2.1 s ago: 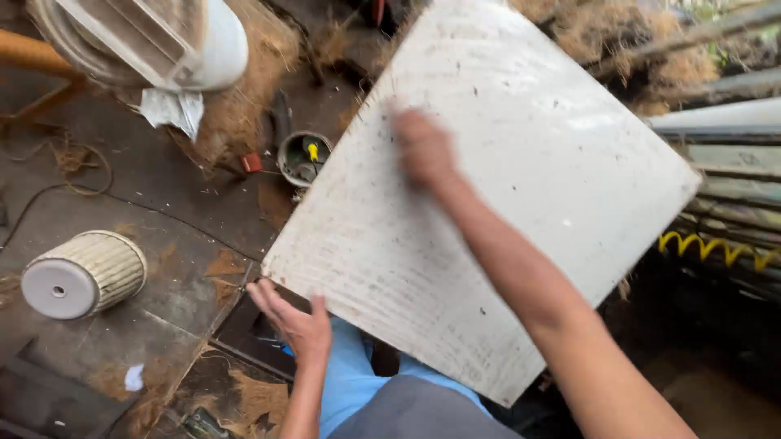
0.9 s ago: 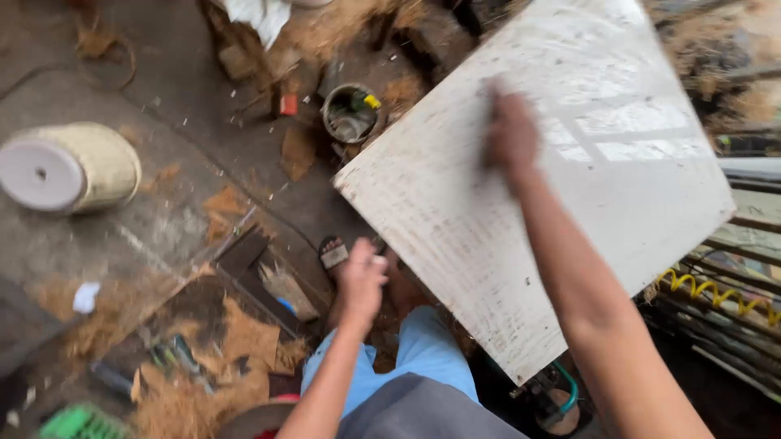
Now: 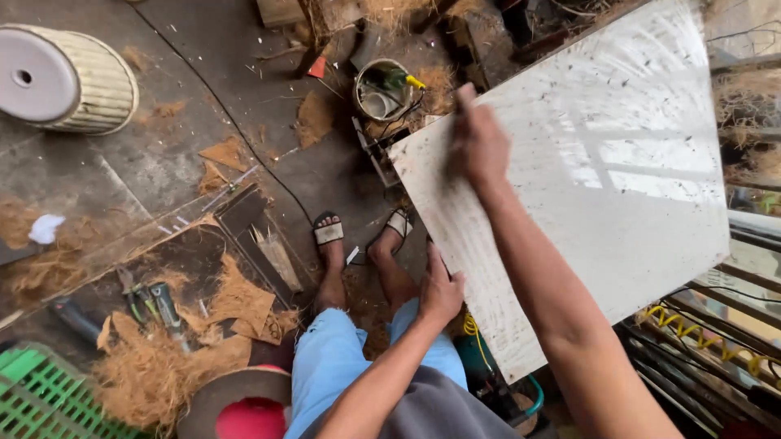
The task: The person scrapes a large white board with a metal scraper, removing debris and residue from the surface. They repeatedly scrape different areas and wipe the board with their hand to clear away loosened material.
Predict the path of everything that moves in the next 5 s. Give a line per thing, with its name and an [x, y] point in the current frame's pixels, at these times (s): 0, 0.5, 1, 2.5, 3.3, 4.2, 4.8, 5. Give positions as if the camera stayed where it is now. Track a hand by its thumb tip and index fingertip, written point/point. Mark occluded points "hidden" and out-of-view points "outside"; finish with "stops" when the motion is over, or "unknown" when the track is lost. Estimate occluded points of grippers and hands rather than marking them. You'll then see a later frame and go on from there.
metal scraper knife with wooden handle: [461, 132] [427, 157] [457, 260] [479, 294] [487, 381] [490, 352] [464, 317] [444, 286]
left hand: [459, 274]/[430, 242] [464, 273]/[437, 234] [416, 236]/[402, 217] [595, 225]/[634, 208] [563, 303]/[590, 283] [571, 303]/[595, 283] [570, 303]/[594, 283] [552, 296]/[590, 285]
right hand: [459, 132]/[463, 90] [426, 152]/[421, 122] [443, 227]/[442, 221] [473, 285]/[487, 268] [487, 387]/[482, 381] [489, 354]/[485, 358] [461, 316]/[459, 322] [440, 283]/[438, 293]

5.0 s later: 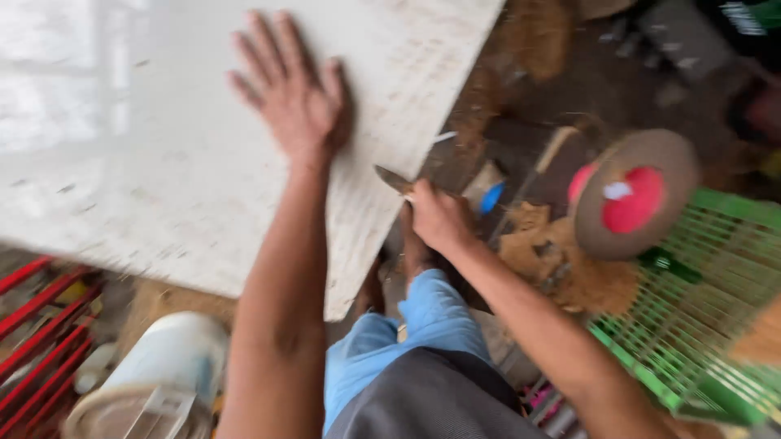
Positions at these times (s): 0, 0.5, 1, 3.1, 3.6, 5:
metal scraper knife with wooden handle: [412, 195] [443, 109] [436, 125] [354, 388] [454, 342] [484, 32]
left hand: [337, 61]/[278, 16] [296, 69]/[266, 27] [276, 141]/[227, 96] [296, 198]/[254, 140] [387, 380]/[393, 361] [353, 178]/[317, 134]
right hand: [411, 202]/[423, 200] [452, 115]/[450, 118] [440, 135]/[442, 128] [357, 383]/[365, 383] [449, 340]/[449, 330] [477, 58]/[482, 71]

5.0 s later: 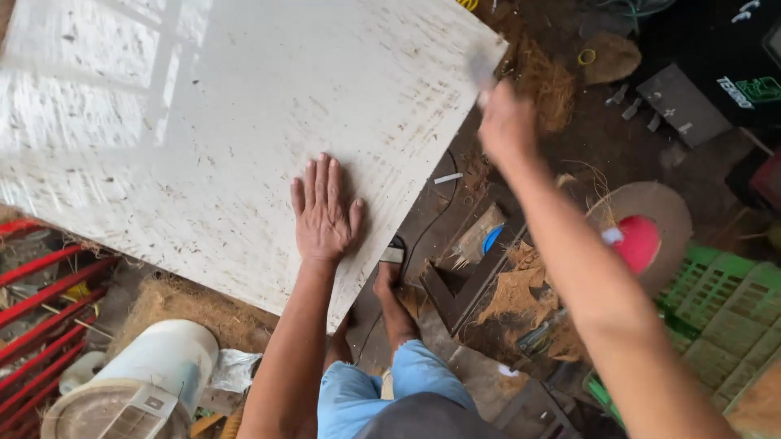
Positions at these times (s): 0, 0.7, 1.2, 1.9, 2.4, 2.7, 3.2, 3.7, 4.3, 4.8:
metal scraper knife with wooden handle: [487, 91] [448, 155] [462, 127] [461, 124] [451, 209] [438, 146] [438, 136] [471, 92] [437, 121] [464, 76]
right hand: [480, 112]/[484, 123] [470, 132]/[475, 137] [462, 146]/[469, 150] [461, 135]/[466, 132] [447, 215]/[436, 185] [451, 157]/[436, 139] [461, 135]/[446, 105] [467, 124]/[460, 112] [456, 130]/[442, 103] [457, 97]/[448, 95]

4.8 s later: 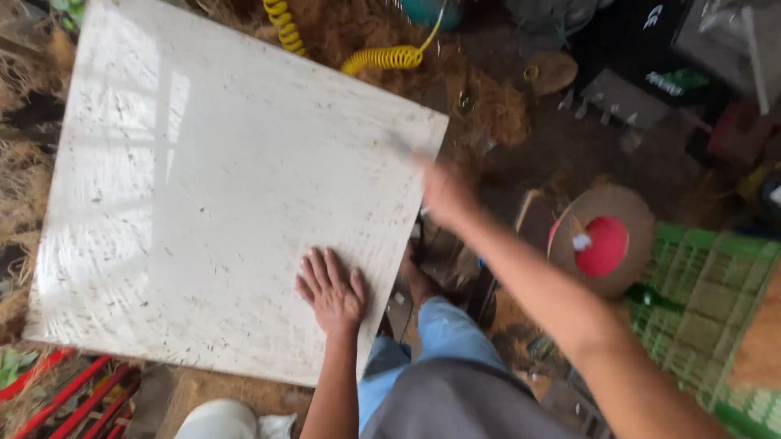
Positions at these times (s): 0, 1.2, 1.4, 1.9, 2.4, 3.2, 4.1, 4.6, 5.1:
metal scraper knife with wooden handle: [417, 161] [400, 168] [388, 182] [385, 161] [380, 151] [378, 166] [532, 309] [567, 284] [554, 152]
left hand: [359, 273]/[328, 251] [358, 270]/[328, 248] [361, 269]/[330, 247] [358, 273]/[328, 251] [359, 271]/[330, 249] [362, 277]/[331, 255] [533, 222]/[498, 221] [548, 239]/[524, 219] [532, 205]/[514, 173]
right hand: [415, 180]/[409, 176] [415, 176]/[403, 164] [408, 178]/[391, 170] [403, 179]/[384, 159] [393, 173]/[380, 158] [393, 179]/[373, 160] [534, 300]/[525, 305] [565, 269]/[558, 250] [544, 140]/[538, 127]

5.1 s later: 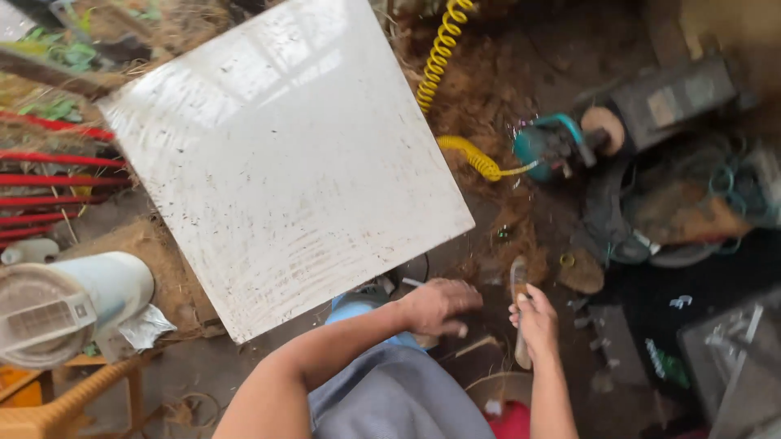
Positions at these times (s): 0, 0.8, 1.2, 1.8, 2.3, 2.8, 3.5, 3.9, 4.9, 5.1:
metal scraper knife with wooden handle: [521, 311] [509, 188] [452, 92] [429, 117] [428, 118] [433, 128] [483, 196] [467, 173] [465, 160] [435, 132]
left hand: [469, 323]/[478, 293] [377, 188]/[360, 185] [371, 178]/[347, 164] [366, 179]/[340, 166] [365, 179]/[338, 167] [365, 179]/[339, 167] [365, 179]/[338, 168] [367, 179]/[340, 169] [363, 182]/[338, 170] [360, 187]/[339, 172]
right hand: [521, 296]/[525, 285] [504, 187]/[499, 183] [452, 94]/[434, 77] [444, 126]/[419, 128] [441, 125]/[418, 128] [449, 140]/[427, 145] [465, 194]/[447, 206] [475, 166]/[447, 175] [458, 156]/[427, 166] [427, 143]/[407, 148]

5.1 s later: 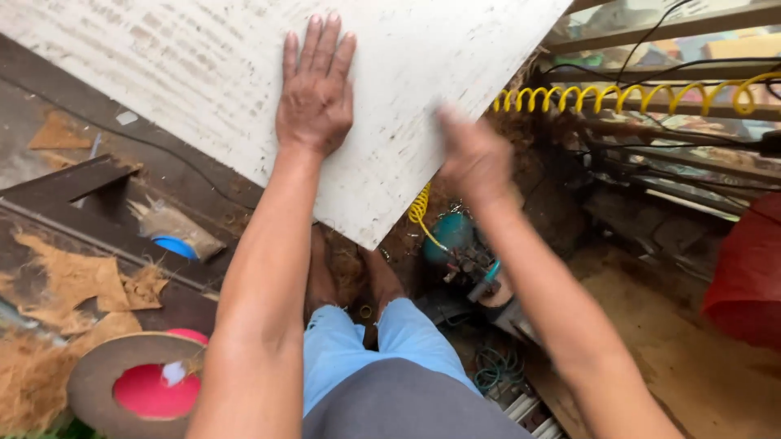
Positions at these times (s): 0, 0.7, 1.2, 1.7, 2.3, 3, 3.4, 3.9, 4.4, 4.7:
metal scraper knife with wooden handle: [466, 149] [425, 179] [438, 307] [538, 331] [511, 280] [531, 38] [493, 79] [488, 63] [561, 2] [524, 20]
left hand: [343, 77]/[349, 29] [331, 65]/[328, 30] [431, 195]/[435, 138] [527, 238]/[491, 203] [450, 248]/[461, 220] [397, 81]/[388, 29] stops
right hand: [445, 144]/[431, 121] [413, 156]/[389, 134] [431, 297]/[420, 276] [545, 302]/[549, 286] [511, 265]/[505, 249] [524, 65]/[519, 43] [512, 81]/[502, 60] [489, 98]/[478, 78] [557, 28]/[550, 13] [538, 45]/[529, 26]

